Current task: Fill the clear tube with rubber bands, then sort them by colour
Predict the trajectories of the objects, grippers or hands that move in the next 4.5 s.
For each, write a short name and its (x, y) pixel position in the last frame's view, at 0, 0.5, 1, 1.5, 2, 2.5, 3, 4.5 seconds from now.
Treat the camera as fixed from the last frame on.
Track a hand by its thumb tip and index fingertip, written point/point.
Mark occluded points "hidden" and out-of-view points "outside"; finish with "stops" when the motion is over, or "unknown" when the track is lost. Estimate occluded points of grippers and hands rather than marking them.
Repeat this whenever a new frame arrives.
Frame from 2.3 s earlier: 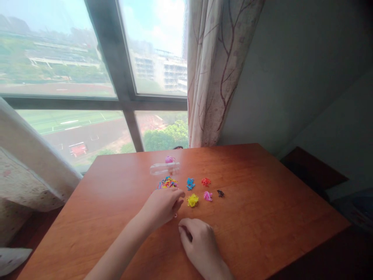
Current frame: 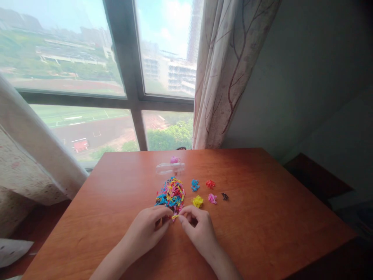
yellow rubber band: (175, 217) (179, 212) (201, 200) hidden hidden hidden hidden hidden
red rubber band: hidden hidden hidden hidden (191, 200) (214, 182) hidden hidden
left hand: (170, 219)/(175, 223) (170, 214)/(174, 217) (170, 216)/(173, 222) (167, 213)/(170, 221) (188, 200)/(191, 201) (211, 182)/(210, 185) (213, 181)/(214, 183) (167, 207)/(171, 208)
right hand: (180, 217)/(178, 220) (184, 211)/(183, 215) (204, 200)/(203, 204) (201, 206)/(198, 208) (188, 221)/(184, 224) (189, 222)/(183, 223) (189, 221)/(184, 223) (180, 218)/(175, 220)

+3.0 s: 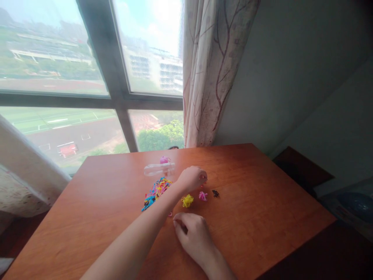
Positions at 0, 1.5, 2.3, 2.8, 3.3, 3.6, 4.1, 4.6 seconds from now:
pink rubber band: hidden (164, 219) (165, 229) (185, 215) (205, 198) (203, 197) hidden hidden
left hand: (204, 180)/(205, 181) (155, 210)/(159, 211) (154, 209)/(158, 211) (154, 209)/(158, 211) (155, 210)/(158, 211) (155, 211)/(158, 213) (153, 216)/(159, 219) (149, 223)/(153, 231)
right hand: (179, 222)/(174, 225) (170, 220)/(165, 223) (172, 227)/(166, 232) (188, 213)/(187, 218) (208, 198)/(207, 200) (206, 198)/(205, 200) (177, 218)/(171, 219) (176, 219)/(171, 221)

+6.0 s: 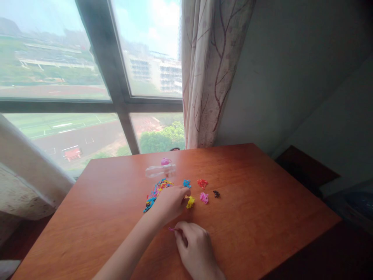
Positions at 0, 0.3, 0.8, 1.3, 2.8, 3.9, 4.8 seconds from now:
pink rubber band: (173, 229) (175, 227) (204, 205) (206, 198) hidden hidden hidden
left hand: (184, 199)/(187, 202) (172, 203)/(174, 207) (149, 211)/(151, 211) (149, 212)/(152, 212) (145, 221)/(150, 224) (148, 222)/(151, 227) (149, 225)/(156, 228)
right hand: (182, 233)/(175, 236) (181, 231)/(178, 233) (203, 209)/(202, 211) (208, 201)/(208, 202) (170, 229)/(169, 232) stops

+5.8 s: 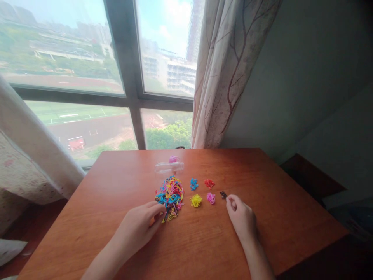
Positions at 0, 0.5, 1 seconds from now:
left hand: (158, 217)/(163, 221) (160, 214)/(165, 218) (166, 213)/(169, 217)
right hand: (229, 199)/(227, 201) (209, 204)/(207, 206) (174, 223)/(171, 216)

